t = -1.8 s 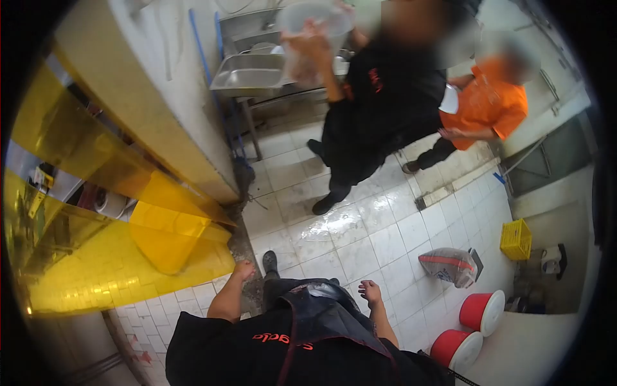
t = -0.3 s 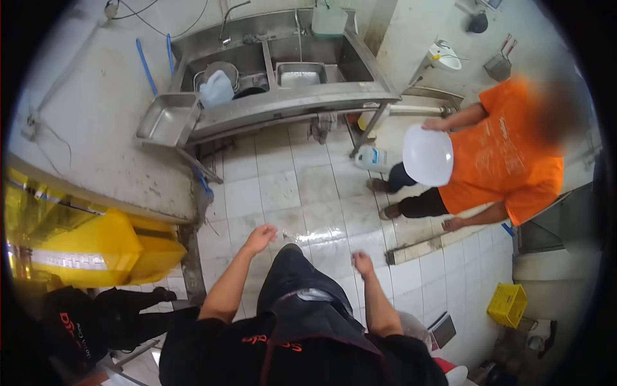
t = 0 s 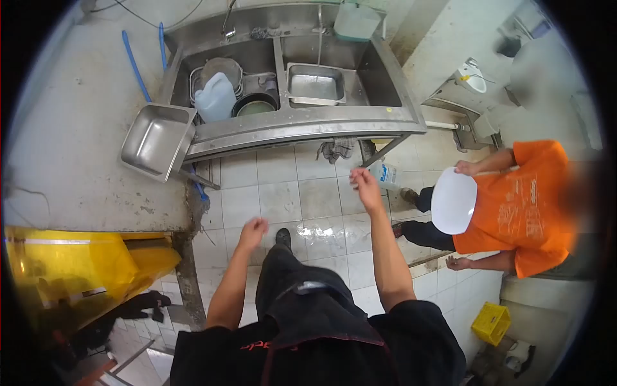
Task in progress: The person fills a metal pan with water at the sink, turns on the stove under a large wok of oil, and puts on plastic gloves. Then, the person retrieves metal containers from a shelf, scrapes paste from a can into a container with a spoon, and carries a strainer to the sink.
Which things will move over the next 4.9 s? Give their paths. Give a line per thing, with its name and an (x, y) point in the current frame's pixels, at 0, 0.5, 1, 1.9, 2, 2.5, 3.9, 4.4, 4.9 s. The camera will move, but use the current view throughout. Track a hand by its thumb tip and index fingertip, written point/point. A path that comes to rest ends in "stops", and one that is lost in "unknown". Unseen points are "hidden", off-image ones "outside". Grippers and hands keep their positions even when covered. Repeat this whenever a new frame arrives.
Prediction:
large rectangular steel pan: (315, 85) (315, 85) (319, 82) (330, 57) (330, 57) (330, 57) (331, 54) stops
left hand: (265, 224)/(267, 226) (313, 81)/(312, 82) (295, 89)/(286, 88) (302, 59)/(294, 64) stops
right hand: (354, 176)/(351, 177) (350, 89)/(352, 92) (346, 90)/(347, 92) (363, 68)/(362, 71) (363, 69)/(362, 71) (363, 67)/(364, 71) (364, 63)/(367, 67) (366, 62)/(369, 67) (367, 59)/(370, 64)

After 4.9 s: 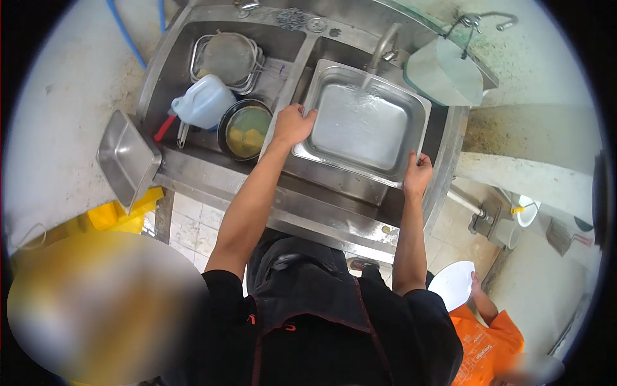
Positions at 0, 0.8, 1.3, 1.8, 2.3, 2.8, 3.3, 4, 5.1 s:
large rectangular steel pan: (363, 124) (169, 261) (126, 309) (110, 313) (98, 310) (102, 317) (112, 327) (115, 332) hidden
left hand: (313, 111)/(300, 110) (153, 301)/(158, 297) (142, 335)/(144, 333) (125, 329)/(126, 329) (106, 315)/(107, 315) (99, 313)/(101, 313) (106, 319)/(108, 319) (110, 323)/(113, 322) unknown
right hand: (413, 152)/(413, 159) (207, 230)/(215, 229) (110, 276)/(113, 274) (91, 292)/(93, 290) (84, 300)/(85, 297) (98, 322)/(99, 320) (112, 335)/(113, 333) (86, 303)/(87, 302) (69, 159)/(68, 162)

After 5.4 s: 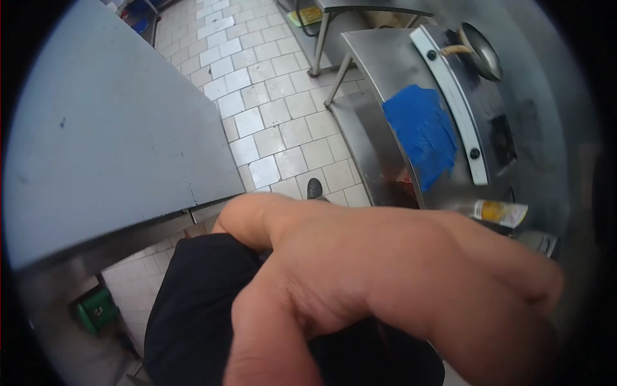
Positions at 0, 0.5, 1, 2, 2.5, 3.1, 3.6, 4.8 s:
left hand: (394, 379)/(499, 310) outside (214, 15)/(211, 20) outside outside outside outside outside
right hand: (361, 276)/(358, 279) outside/(300, 1) outside outside outside outside outside outside

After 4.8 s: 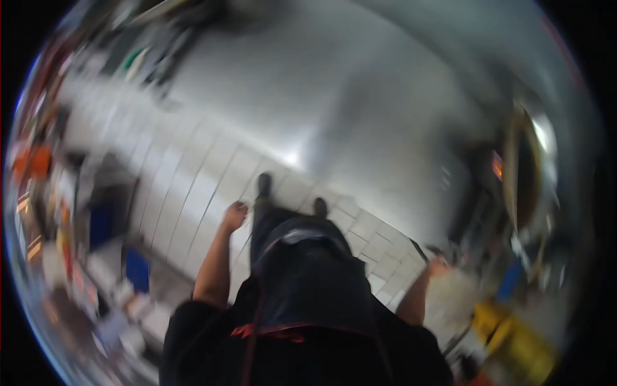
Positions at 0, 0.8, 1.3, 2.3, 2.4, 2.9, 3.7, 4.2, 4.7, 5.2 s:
left hand: (249, 208)/(246, 211) (224, 168)/(226, 168) (346, 204)/(344, 207) (522, 90)/(509, 88) (518, 88)/(504, 84) (518, 89)/(504, 83) (520, 91)/(507, 86) (458, 249)/(459, 238) (454, 248)/(452, 242) (448, 247)/(446, 244)
right hand: (441, 254)/(451, 256) (304, 260)/(305, 261) (378, 308)/(376, 304) (559, 206)/(557, 207) (558, 207)/(556, 207) (558, 209)/(557, 209) (559, 206)/(556, 204) (482, 234)/(483, 228) (471, 225)/(477, 222) (463, 223)/(472, 218)

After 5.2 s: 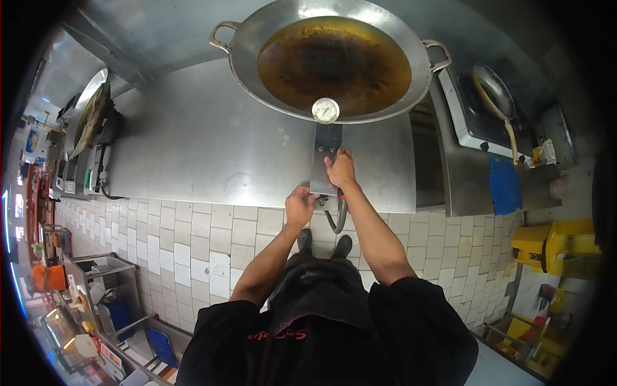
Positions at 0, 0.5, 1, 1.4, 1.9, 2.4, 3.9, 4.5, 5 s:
clear plastic glove: hidden hidden hidden (490, 284) (520, 299) (529, 330) outside outside outside
left hand: (316, 194)/(311, 192) (304, 206)/(292, 197) (444, 268)/(442, 258) (492, 282)/(495, 282) (521, 298)/(521, 297) (536, 324)/(534, 324) outside outside outside
right hand: (328, 160)/(342, 149) (345, 171)/(352, 158) (461, 292)/(460, 290) (487, 291)/(487, 290) (519, 304)/(519, 304) (528, 334)/(529, 331) outside outside outside

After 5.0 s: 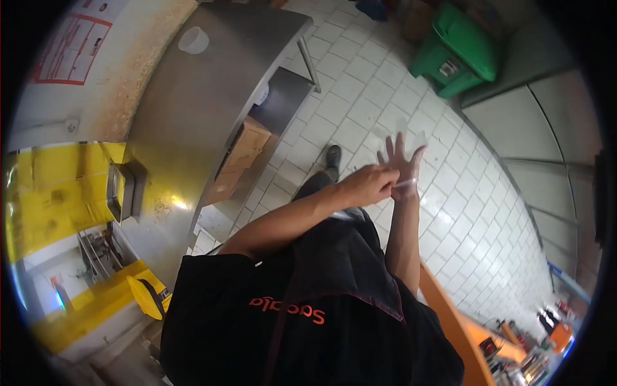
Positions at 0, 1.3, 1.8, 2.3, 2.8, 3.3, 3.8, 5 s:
clear plastic glove: hidden (403, 58) (359, 211) (271, 301) (209, 344) (175, 327) (144, 307) (90, 206)
left hand: (392, 187)/(389, 185) (402, 62)/(400, 61) (332, 243)/(332, 232) (265, 310)/(255, 312) (217, 344)/(221, 342) (174, 327)/(175, 327) (145, 307)/(145, 307) (90, 204)/(91, 206)
right hand: (425, 149)/(395, 133) (367, 32)/(363, 40) (325, 205)/(319, 212) (257, 295)/(258, 292) (203, 342)/(200, 339) (175, 329)/(175, 325) (144, 310)/(144, 306) (88, 203)/(91, 203)

